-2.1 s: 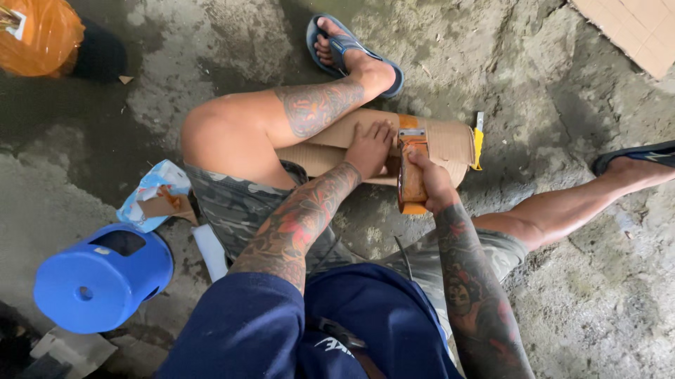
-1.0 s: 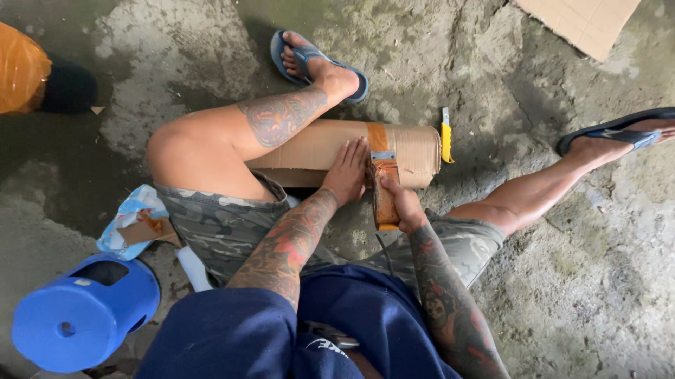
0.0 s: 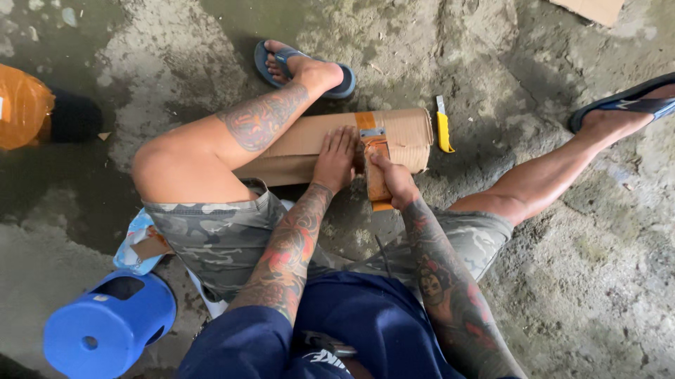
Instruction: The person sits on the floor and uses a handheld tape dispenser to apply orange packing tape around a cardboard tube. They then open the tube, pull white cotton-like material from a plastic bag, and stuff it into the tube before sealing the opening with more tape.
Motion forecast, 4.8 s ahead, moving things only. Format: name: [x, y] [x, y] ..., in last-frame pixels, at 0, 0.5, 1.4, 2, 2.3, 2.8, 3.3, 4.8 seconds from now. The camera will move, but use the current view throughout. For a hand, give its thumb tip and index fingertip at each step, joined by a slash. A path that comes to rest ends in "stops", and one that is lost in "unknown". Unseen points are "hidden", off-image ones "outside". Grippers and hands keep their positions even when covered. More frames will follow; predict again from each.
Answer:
rolled cardboard tube: [329, 145] [327, 144] [325, 139] [348, 137] [356, 138] [351, 132] [349, 132] [327, 120]
orange handheld tape dispenser: [378, 171] [377, 164] [368, 163] [373, 167] [380, 170] [362, 162] [351, 160] [359, 137]
left hand: [354, 165]/[355, 127] [354, 149]/[353, 122] [356, 172]/[350, 130] [333, 139]/[338, 113] [344, 133]/[347, 110] [351, 138]/[354, 108] [349, 127]/[350, 104] [351, 128]/[349, 86]
right hand: [376, 155]/[370, 158] [377, 147]/[368, 151] [368, 150]/[364, 159] [362, 162]/[357, 159] [370, 169]/[363, 164] [355, 168]/[356, 164] [345, 171]/[351, 172] [358, 136]/[360, 147]

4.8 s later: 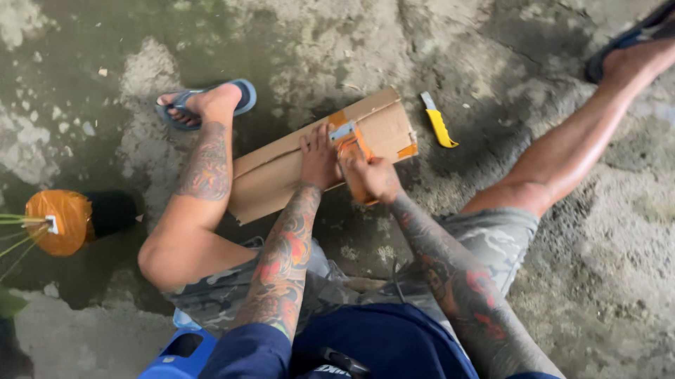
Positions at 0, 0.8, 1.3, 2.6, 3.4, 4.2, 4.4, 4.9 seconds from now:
rolled cardboard tube: [320, 156] [315, 151] [312, 148] [324, 138] [329, 134] [325, 139] [325, 139] [318, 137]
orange handheld tape dispenser: [355, 162] [371, 175] [370, 168] [346, 168] stops
left hand: [346, 156]/[331, 118] [349, 159]/[330, 112] [344, 181]/[326, 120] [325, 166]/[316, 107] [330, 158]/[313, 114] [320, 162]/[310, 111] [322, 163]/[309, 111] [321, 166]/[312, 104]
right hand: [354, 163]/[361, 171] [368, 166]/[365, 172] [364, 155]/[364, 158] [335, 164]/[350, 171] [332, 171]/[340, 171] [333, 168]/[344, 175] [335, 168]/[345, 177] [336, 161]/[344, 161]

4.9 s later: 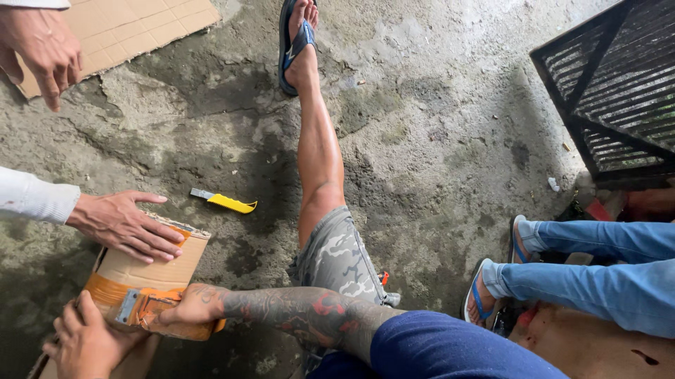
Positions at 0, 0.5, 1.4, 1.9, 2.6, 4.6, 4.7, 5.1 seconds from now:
rolled cardboard tube: [121, 311] [120, 321] [65, 368] [27, 358] outside outside outside outside
orange handheld tape dispenser: [169, 313] [169, 311] [235, 296] [203, 286] [98, 267] [144, 284] [153, 279] [208, 236]
left hand: [151, 330]/[81, 291] [150, 326]/[88, 288] [161, 317]/[87, 283] [117, 305]/[57, 269] [113, 300]/[22, 280] [67, 284]/outside [66, 279]/outside [27, 273]/outside
right hand: [150, 324]/[165, 308] [155, 318]/[173, 302] [218, 300]/[241, 300] [187, 284]/[201, 289] [60, 266]/[75, 268] [106, 278]/[118, 285] [127, 269]/[140, 282] [208, 239]/[205, 237]

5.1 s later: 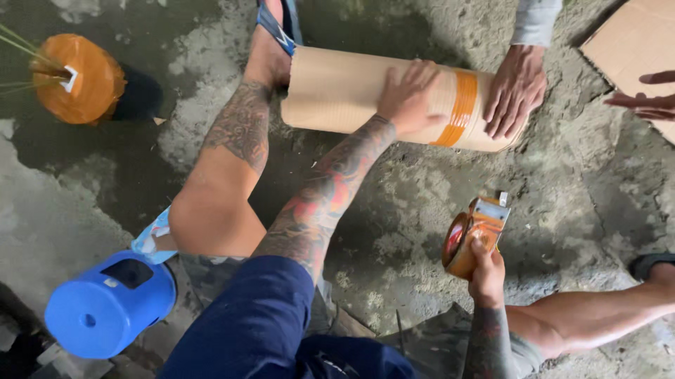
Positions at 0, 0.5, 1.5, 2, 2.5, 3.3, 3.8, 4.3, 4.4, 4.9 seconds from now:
rolled cardboard tube: [403, 99] [396, 136] [344, 216] [344, 216] [344, 216] [344, 216] [344, 216] [367, 240] [369, 238] [363, 237]
orange handheld tape dispenser: [475, 238] [438, 269] [365, 224] [353, 263] [351, 213] [359, 218] [360, 229] [360, 236] [359, 237] [357, 244]
left hand: [440, 118]/[436, 62] [342, 147]/[334, 94] [353, 201]/[356, 201] [327, 272]/[334, 257] [347, 119]/[331, 114] [364, 149]/[351, 145] [328, 149]/[322, 124] [329, 188]/[317, 196] [328, 191]/[315, 199] [321, 185]/[316, 194]
right hand: [475, 241]/[469, 231] [438, 273]/[430, 265] [350, 254]/[365, 224] [342, 299]/[349, 264] [343, 209]/[348, 216] [353, 200]/[350, 206] [352, 216]/[356, 225] [353, 223]/[356, 230] [353, 224]/[355, 229] [350, 230]/[349, 232]

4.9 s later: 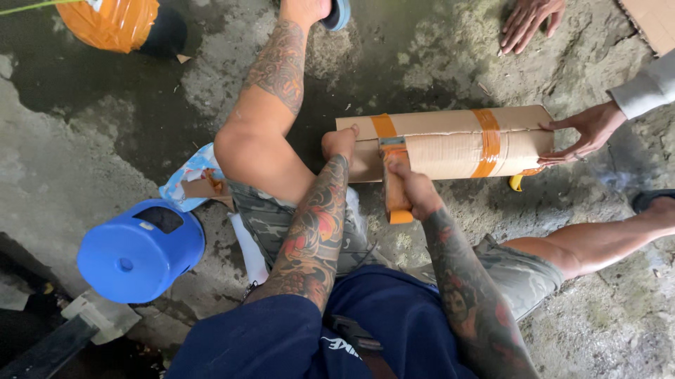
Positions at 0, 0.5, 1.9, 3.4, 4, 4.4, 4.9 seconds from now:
rolled cardboard tube: [444, 143] [450, 142] [414, 155] [446, 165] [473, 135] [469, 114] [455, 115]
orange handheld tape dispenser: [397, 180] [398, 202] [462, 204] [410, 200] [392, 195] [391, 175] [389, 186]
left hand: [358, 124]/[349, 135] [347, 108]/[349, 115] [497, 185]/[460, 138] [356, 122]/[355, 137] [346, 90]/[346, 102] [353, 68]/[353, 82] [354, 81]/[352, 90]
right hand: [392, 165]/[387, 170] [395, 197]/[393, 208] [517, 198]/[494, 175] [413, 196]/[403, 198] [383, 175]/[382, 181] [385, 165]/[381, 176] [393, 178]/[381, 180]

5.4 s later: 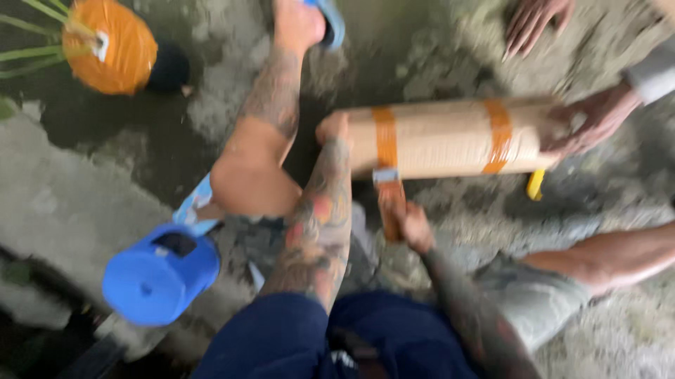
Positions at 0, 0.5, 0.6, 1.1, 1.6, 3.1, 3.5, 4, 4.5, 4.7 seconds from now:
rolled cardboard tube: [448, 138] [447, 127] [448, 121] [454, 107] [454, 99] [459, 50] [458, 41] [460, 55] [455, 61] [459, 45]
orange handheld tape dispenser: [390, 205] [386, 184] [387, 172] [394, 144] [395, 179] [378, 145] [382, 120] [415, 144] [426, 125] [429, 122]
left hand: [343, 98]/[346, 109] [336, 68]/[345, 83] [332, 55]/[345, 72] [359, 104]/[342, 105] [360, 83]/[341, 99] [368, 77]/[371, 8] [367, 74]/outside [383, 82]/[374, 39] [400, 130]/[372, 62] [417, 122]/[377, 65]
right hand: [385, 203]/[384, 207] [382, 175]/[377, 178] [382, 163]/[376, 169] [391, 126]/[385, 126] [390, 168]/[386, 184] [377, 132]/[373, 146] [376, 105]/[369, 117] [416, 134]/[409, 147] [418, 115]/[422, 129] [421, 108]/[421, 122]

